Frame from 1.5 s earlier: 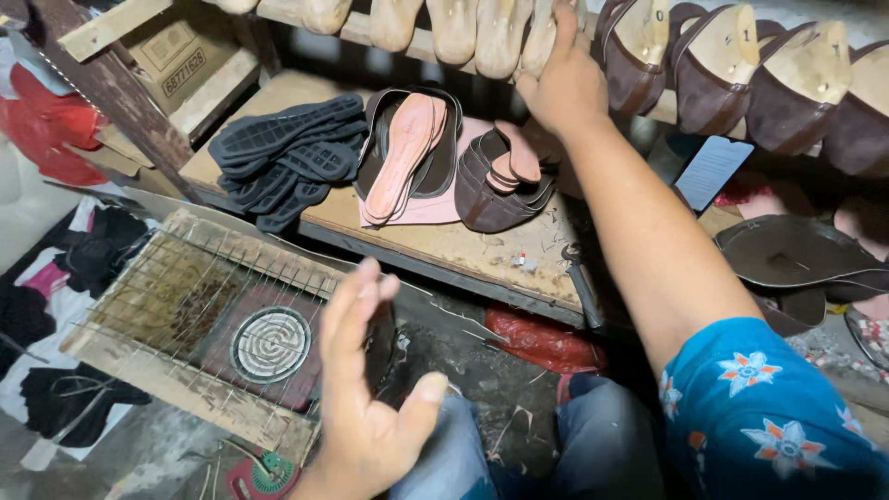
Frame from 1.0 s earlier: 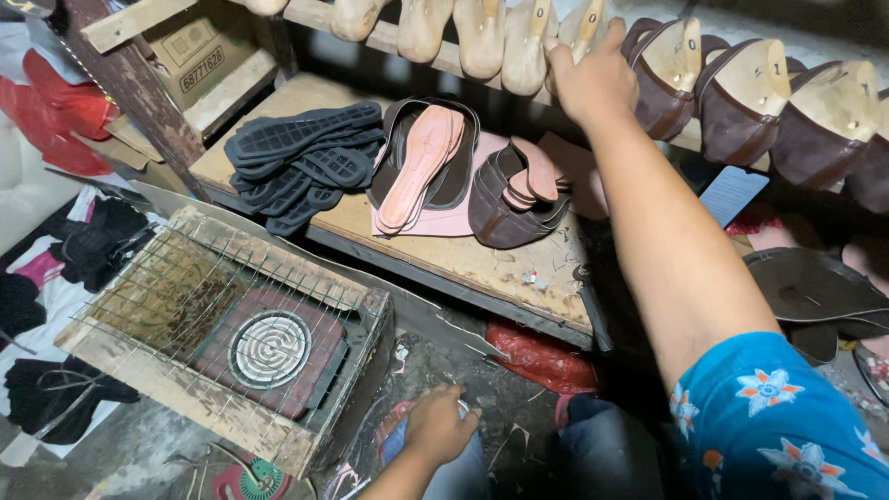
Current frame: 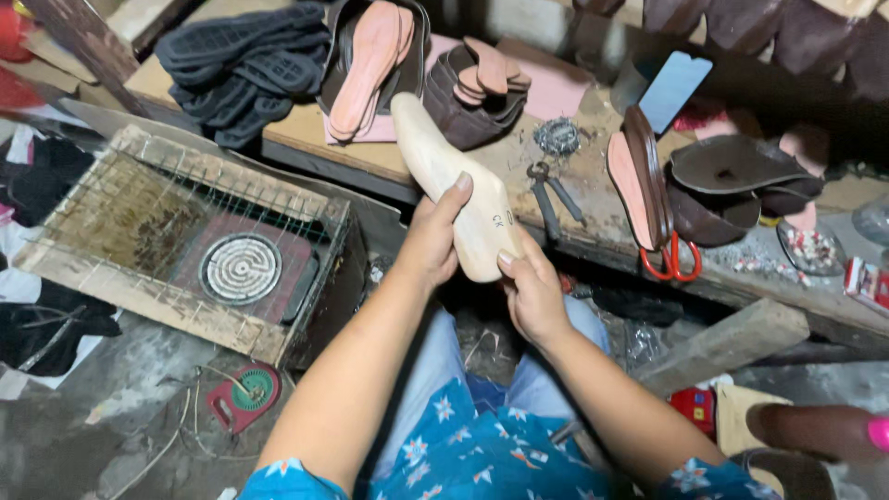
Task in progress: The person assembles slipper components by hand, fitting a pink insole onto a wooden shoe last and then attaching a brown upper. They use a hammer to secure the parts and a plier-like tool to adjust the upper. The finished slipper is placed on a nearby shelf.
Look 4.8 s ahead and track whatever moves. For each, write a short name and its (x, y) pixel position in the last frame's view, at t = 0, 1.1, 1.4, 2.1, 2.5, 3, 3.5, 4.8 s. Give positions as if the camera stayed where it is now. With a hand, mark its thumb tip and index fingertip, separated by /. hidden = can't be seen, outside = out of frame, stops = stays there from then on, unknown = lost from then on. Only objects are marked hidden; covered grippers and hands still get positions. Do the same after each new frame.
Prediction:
wooden shoe last: (456, 187) (511, 308) (507, 317) (511, 337) (503, 347) (506, 360) stops
pink insole: (628, 187) (628, 187) (628, 187) (627, 183) (625, 213) (601, 170) (517, 231) (490, 368)
stack of brown and pink insoles: (649, 178) (649, 178) (649, 178) (650, 180) (663, 214) (643, 172) (583, 232) (610, 205)
left hand: (470, 176)/(484, 166) (473, 331)/(488, 280) (473, 339)/(487, 289) (488, 366)/(484, 318) (457, 332)/(451, 307) (546, 282)/(528, 243) (503, 259)/(509, 254) (484, 373)/(485, 371)
right hand: (504, 256)/(498, 220) (546, 323)/(558, 300) (608, 260)/(641, 240) (642, 213)/(665, 207) (655, 238)/(667, 231) (642, 253)/(654, 240) (621, 326)/(616, 303) (507, 372)/(491, 319)

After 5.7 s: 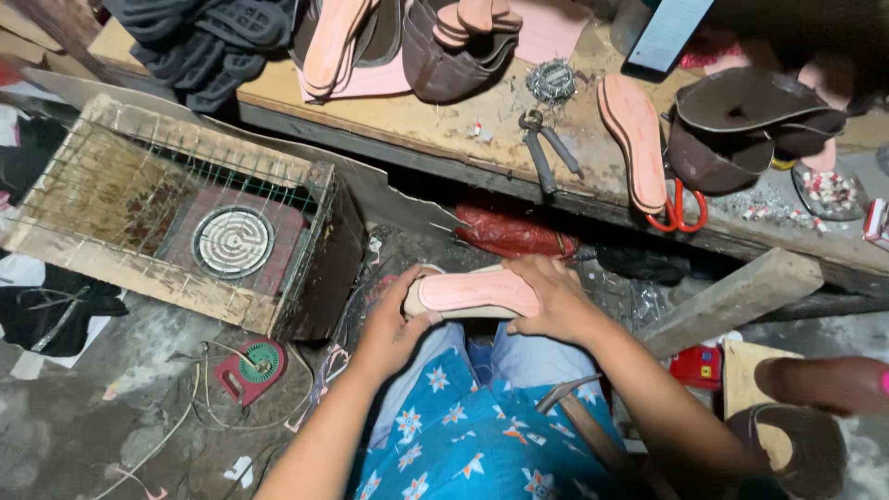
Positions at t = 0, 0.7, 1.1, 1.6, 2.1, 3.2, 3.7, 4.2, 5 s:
wooden shoe last: (469, 308) (467, 296) (458, 304) (455, 299) (448, 297) (457, 308) (484, 311) (494, 301) (492, 309)
pink insole: (476, 290) (468, 278) (462, 286) (464, 274) (464, 267) (472, 284) (488, 290) (484, 326) (485, 328)
left hand: (434, 317)/(419, 269) (432, 313)/(420, 262) (429, 316)/(420, 269) (432, 305)/(415, 255) (443, 296)/(430, 250) (430, 296)/(424, 267) (424, 293)/(423, 276) (413, 341)/(407, 317) (410, 348)/(404, 322)
right hand: (513, 332)/(506, 261) (492, 314)/(491, 251) (476, 319)/(474, 259) (477, 305)/(471, 254) (477, 292)/(476, 251) (474, 310)/(470, 265) (553, 274)/(558, 258) (565, 319)/(564, 305) (568, 319)/(566, 312)

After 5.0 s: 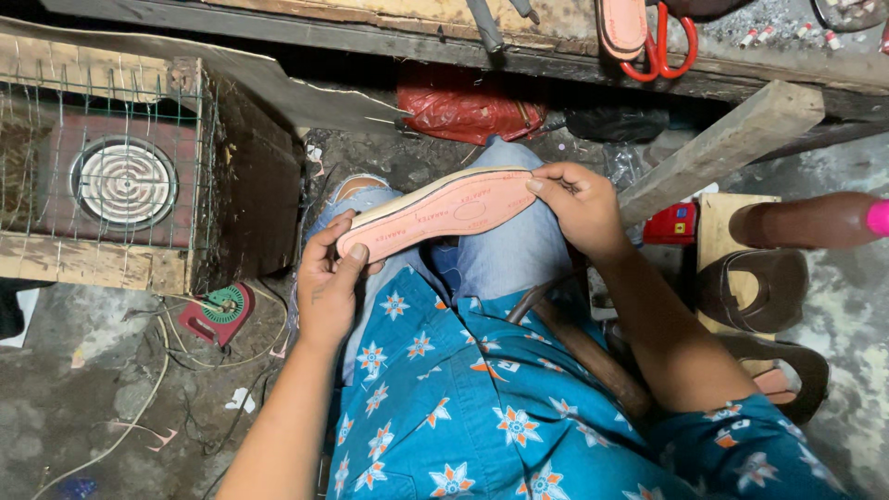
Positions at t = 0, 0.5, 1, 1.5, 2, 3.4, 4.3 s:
wooden shoe last: (436, 187) (436, 204) (436, 191) (414, 190) (415, 190) (424, 177) (442, 203)
pink insole: (442, 212) (436, 175) (431, 163) (410, 161) (412, 160) (420, 211) (451, 173)
left hand: (360, 250)/(347, 223) (355, 185)/(352, 175) (369, 166)/(364, 158) (371, 176)/(362, 152) (390, 189)/(371, 146) (389, 231)/(348, 196) (390, 194)/(384, 176)
right hand: (534, 186)/(532, 178) (528, 161)/(526, 153) (499, 156)/(496, 119) (432, 187)/(418, 143) (436, 186)/(422, 142) (503, 219)/(506, 189) (527, 165)/(528, 148)

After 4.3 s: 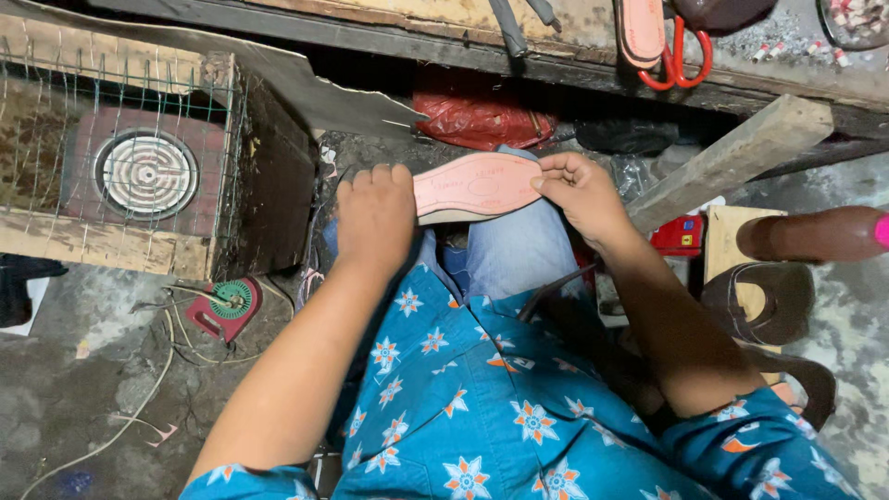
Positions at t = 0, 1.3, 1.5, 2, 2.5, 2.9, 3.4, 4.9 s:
wooden shoe last: (451, 215) (435, 207) (440, 208) (444, 215) (455, 212) (462, 211) (467, 216) (480, 229)
pink insole: (461, 186) (432, 179) (432, 182) (436, 192) (441, 185) (463, 184) (469, 189) (480, 203)
gray-handled pincers: (522, 19) (522, 19) (522, 19) (522, 19) (522, 19) outside outside (597, 3)
left hand: (400, 204)/(395, 186) (413, 216)/(387, 166) (414, 223)/(384, 166) (415, 229)/(393, 181) (418, 226)/(397, 180) (418, 227)/(397, 182) (425, 235)/(404, 187) (434, 251)/(415, 201)
right hand: (536, 181)/(538, 164) (454, 201)/(442, 156) (455, 203)/(443, 158) (455, 214)/(442, 167) (464, 192)/(458, 123) (510, 45)/(534, 25) (560, 35)/(587, 36) outside

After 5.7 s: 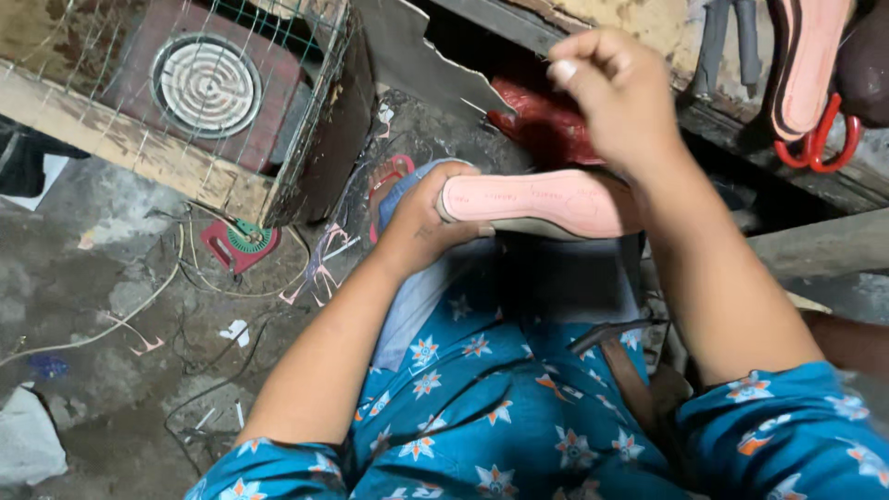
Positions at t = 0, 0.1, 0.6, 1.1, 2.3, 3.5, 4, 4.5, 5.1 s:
wooden shoe last: (531, 226) (528, 225) (483, 218) (481, 214) (571, 224) (572, 212) (534, 209) (518, 200) (543, 203)
pink insole: (539, 199) (516, 195) (577, 195) (579, 193) (577, 195) (580, 183) (541, 181) (536, 162) (553, 182)
wooden-handled hammer: (622, 368) (622, 368) (622, 368) (622, 368) (622, 368) hidden (621, 343) (571, 236) (526, 212)
left hand: (488, 233)/(476, 178) (489, 231)/(476, 174) (493, 226)/(480, 169) (491, 223)/(481, 170) (485, 207)/(481, 163) (485, 206)/(485, 156) (485, 211)/(477, 154) (480, 201)/(475, 147) (483, 204)/(481, 148)
right hand: (566, 71)/(562, 64) (521, 134)/(519, 127) (472, 190)/(472, 181) (468, 184)/(473, 181) (457, 208)/(460, 195) (460, 188)/(465, 165) (610, 374)/(639, 342) (553, 285)/(557, 246) (522, 258)/(533, 217)

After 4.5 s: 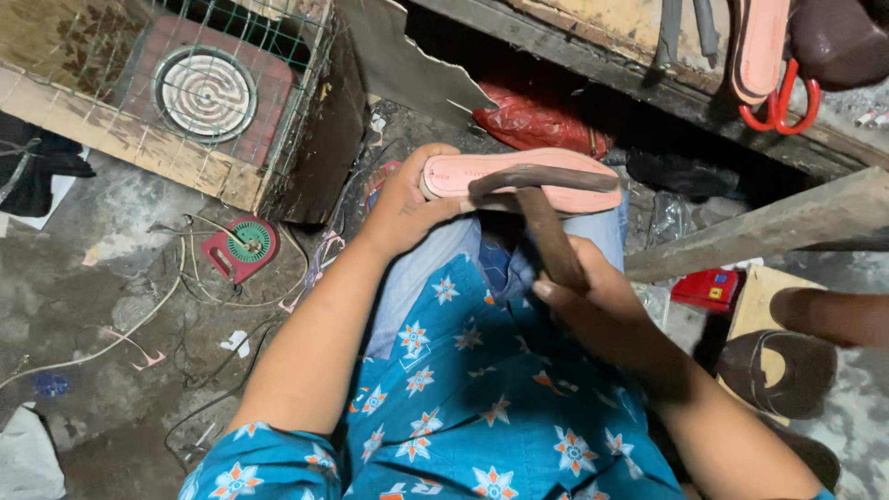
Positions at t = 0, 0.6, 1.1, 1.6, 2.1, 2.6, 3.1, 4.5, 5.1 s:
wooden shoe last: (503, 204) (525, 206) (521, 209) (507, 199) (558, 183) (458, 189) (434, 170) (523, 215) (522, 212)
pink insole: (517, 167) (534, 184) (535, 179) (523, 172) (565, 145) (449, 99) (431, 57) (558, 168) (518, 177)
wooden-handled hammer: (546, 229) (498, 206) (493, 214) (595, 278) (609, 322) stops
left hand: (466, 207)/(458, 156) (468, 209)/(463, 155) (466, 208)/(459, 159) (467, 201)/(450, 154) (540, 225)/(553, 150) (450, 176)/(459, 114) (440, 125)/(422, 62) (530, 245)/(521, 157) (520, 236)/(556, 160)
right hand: (540, 285)/(543, 247) (508, 259)/(518, 220) (503, 256)/(511, 235) (598, 332)/(603, 296) (610, 289)/(614, 254) (498, 134)/(487, 86) (466, 116)/(465, 65) (610, 203)/(602, 163) (575, 222)/(581, 195)

